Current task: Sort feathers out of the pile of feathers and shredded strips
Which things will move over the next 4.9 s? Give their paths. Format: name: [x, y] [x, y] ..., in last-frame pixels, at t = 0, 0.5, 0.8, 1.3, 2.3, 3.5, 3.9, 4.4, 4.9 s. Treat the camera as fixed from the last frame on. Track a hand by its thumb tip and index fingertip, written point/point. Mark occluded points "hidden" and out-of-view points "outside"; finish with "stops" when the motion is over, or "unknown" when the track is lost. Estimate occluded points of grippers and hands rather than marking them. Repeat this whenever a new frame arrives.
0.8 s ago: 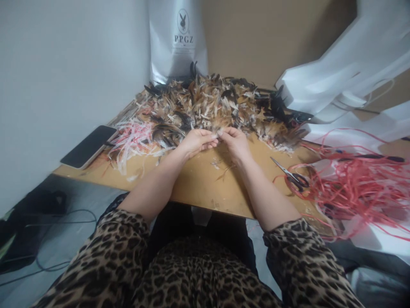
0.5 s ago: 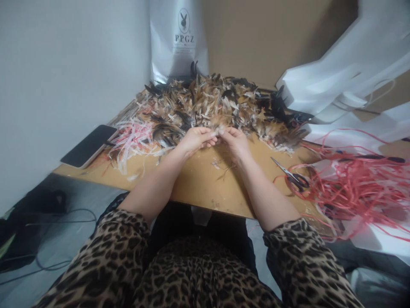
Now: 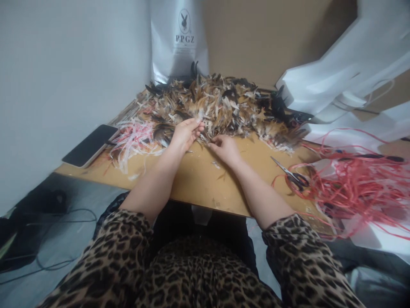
small bunch of brown and white feathers: [201, 115] [201, 114] [205, 114] [209, 120] [217, 130] [216, 126] [210, 119] [219, 126] [220, 128]
single brown and white feather: hidden [210, 140] [221, 149] [215, 150] [221, 138] [220, 135] [222, 125] hidden hidden
left hand: [200, 121]/[201, 122] [201, 120]/[200, 122] [204, 122]/[203, 124] [208, 124]/[206, 127] [216, 135]/[214, 136] [213, 131]/[212, 133] [209, 124]/[209, 126] [218, 129]/[217, 131] [219, 133]/[218, 135]
right hand: [209, 144]/[212, 143] [212, 145]/[211, 148] [226, 148]/[224, 148] [223, 148]/[219, 147] [227, 139]/[222, 138] [223, 138]/[227, 140] [226, 126]/[226, 130] [222, 127]/[225, 132] [220, 132]/[222, 134]

